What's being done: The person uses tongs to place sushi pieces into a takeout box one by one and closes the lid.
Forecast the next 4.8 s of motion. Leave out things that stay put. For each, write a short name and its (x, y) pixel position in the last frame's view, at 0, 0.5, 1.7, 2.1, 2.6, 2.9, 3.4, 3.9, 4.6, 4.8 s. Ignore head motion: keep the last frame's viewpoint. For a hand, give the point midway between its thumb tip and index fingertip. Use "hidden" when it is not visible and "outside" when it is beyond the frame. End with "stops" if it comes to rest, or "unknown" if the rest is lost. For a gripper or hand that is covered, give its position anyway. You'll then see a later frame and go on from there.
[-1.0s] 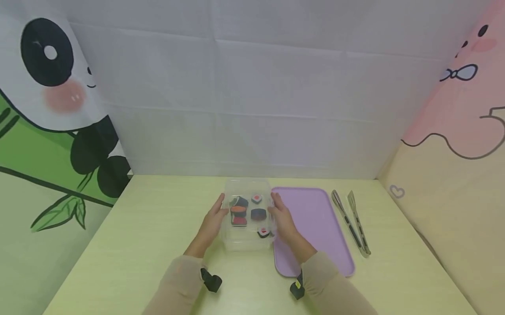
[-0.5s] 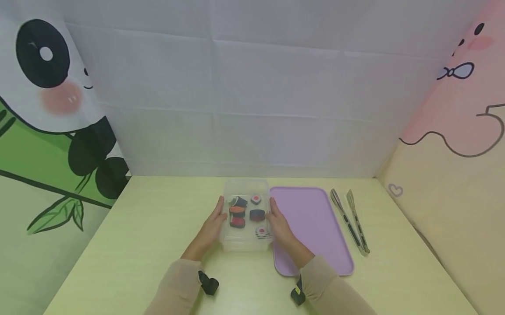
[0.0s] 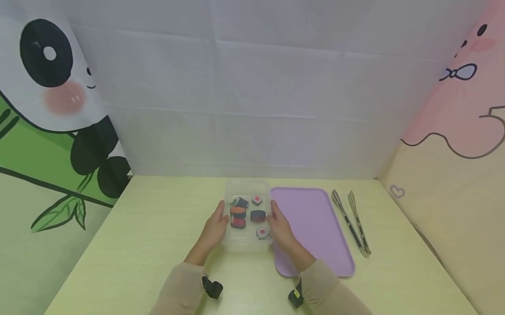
left hand: (218, 207) (222, 209) (222, 209) (223, 209) (224, 198) (227, 200) (228, 202) (224, 199) (221, 209) (222, 210)

